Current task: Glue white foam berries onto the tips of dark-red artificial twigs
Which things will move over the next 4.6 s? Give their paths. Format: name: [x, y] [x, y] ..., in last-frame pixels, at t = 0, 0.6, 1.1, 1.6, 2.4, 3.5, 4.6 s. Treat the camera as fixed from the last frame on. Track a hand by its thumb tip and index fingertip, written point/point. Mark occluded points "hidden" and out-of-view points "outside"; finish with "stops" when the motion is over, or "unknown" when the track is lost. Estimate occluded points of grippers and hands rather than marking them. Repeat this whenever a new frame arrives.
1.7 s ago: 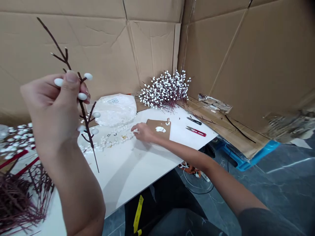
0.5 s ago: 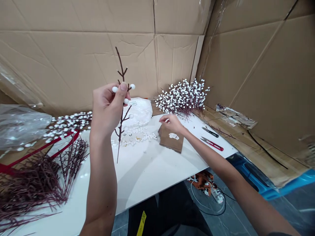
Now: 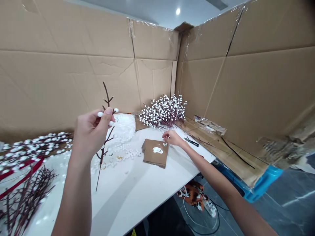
dark-red twig with white berries: [107, 133] [103, 137] [98, 139] [97, 145] [99, 143] [101, 133] [99, 128]
small glue applicator stick: [165, 142] [165, 142] [134, 108] [76, 104] [97, 110] [155, 95] [160, 146]
left hand: [115, 109]/[114, 124] [111, 112]/[114, 125] [105, 112]/[110, 126] [105, 115]/[111, 131] [104, 113]/[111, 130] [104, 108]/[110, 123] [102, 105]/[108, 121]
right hand: [161, 140]/[163, 139] [165, 134]/[165, 134] [148, 109]/[149, 108] [119, 112]/[122, 109] [120, 114]/[123, 109] [163, 97]/[163, 96] [158, 138]/[158, 137]

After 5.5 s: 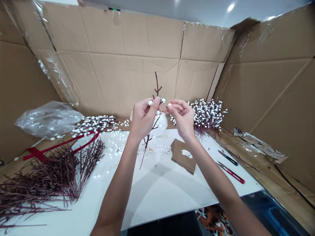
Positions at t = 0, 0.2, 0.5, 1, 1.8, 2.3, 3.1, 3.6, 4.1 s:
dark-red twig with white berries: [153, 121] [151, 126] [151, 130] [156, 128] [158, 128] [157, 128] [158, 126] stops
white foam berry: [169, 106] [171, 96] [168, 97] [168, 98] [170, 100] [169, 101] stops
right hand: [168, 109]/[168, 107] [172, 96]/[172, 95] [167, 100]/[169, 96] [168, 101]/[170, 98] [170, 102]/[172, 99] [170, 102]/[170, 100] [169, 101]/[169, 100] stops

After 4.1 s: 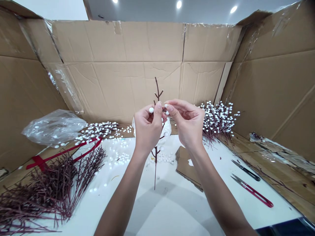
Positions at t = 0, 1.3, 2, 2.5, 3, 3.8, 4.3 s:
dark-red twig with white berries: [157, 133] [158, 134] [158, 135] [159, 135] [161, 137] stops
left hand: [164, 101]/[165, 120] [165, 102]/[166, 120] [166, 102]/[165, 120] [166, 104]/[167, 120] [170, 105]/[169, 122] [170, 105]/[170, 122] [166, 105]/[168, 121]
right hand: [166, 107]/[167, 105] [168, 108]/[167, 106] [166, 107]/[166, 107] [168, 104]/[167, 106] [168, 108]/[168, 111] [169, 108]/[169, 109] [166, 108]/[166, 110]

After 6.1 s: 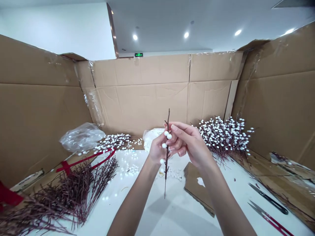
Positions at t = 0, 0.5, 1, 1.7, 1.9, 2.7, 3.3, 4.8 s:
dark-red twig with white berries: [167, 151] [170, 150] [187, 136] [188, 138] [188, 138] [191, 137] [190, 137] [188, 136]
left hand: [165, 124]/[167, 145] [170, 128]/[170, 147] [159, 129]/[164, 137] [145, 178]/[145, 177] [145, 177]/[145, 177] [153, 176]/[156, 176] [151, 174]/[152, 176] [173, 117]/[173, 118]
right hand: [172, 126]/[165, 125] [168, 130]/[166, 131] [187, 121]/[187, 122] [185, 121]/[182, 124] [185, 121]/[182, 125] [186, 120]/[183, 125] [183, 123]/[181, 127] [182, 126]/[180, 124]

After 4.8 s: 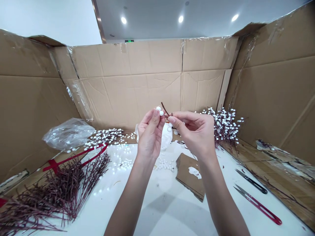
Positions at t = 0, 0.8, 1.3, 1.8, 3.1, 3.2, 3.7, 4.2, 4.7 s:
dark-red twig with white berries: [175, 130] [172, 131] [171, 132] [170, 134] [171, 140] [171, 140] [172, 139] [170, 139] [167, 138]
white foam berry: [161, 113] [161, 114] [163, 115] [158, 113] [166, 107] [166, 107] [167, 108] [165, 108] [164, 109]
white foam berry: [158, 109] [157, 110] [159, 111] [154, 109] [146, 107] [150, 108] [159, 111] stops
left hand: [159, 109]/[159, 111] [158, 111]/[158, 111] [160, 114]/[158, 112] [156, 111]/[155, 110] [148, 109]/[145, 108] [152, 110]/[149, 109] [159, 112]/[160, 111] stops
right hand: [169, 119]/[165, 117] [167, 119]/[162, 119] [167, 119]/[163, 119] [165, 118]/[164, 117] [164, 114]/[162, 114] [164, 114]/[162, 115] [167, 116]/[161, 114] [167, 118]/[158, 115] [165, 118]/[157, 115]

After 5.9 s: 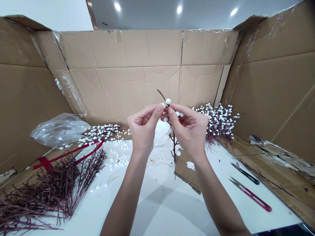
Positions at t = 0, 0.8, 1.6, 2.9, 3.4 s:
dark-red twig with white berries: [173, 133] [173, 134] [131, 125] [163, 83] [194, 117]
white foam berry: [168, 102] [167, 102] [119, 91] hidden hidden
white foam berry: [163, 106] [164, 106] [115, 98] hidden hidden
left hand: [165, 107]/[167, 108] [166, 108]/[167, 108] [115, 98]/[114, 100] unknown
right hand: [170, 112]/[163, 109] [169, 111]/[162, 111] [142, 163]/[145, 157] [168, 114]/[171, 121] [190, 115]/[192, 113]

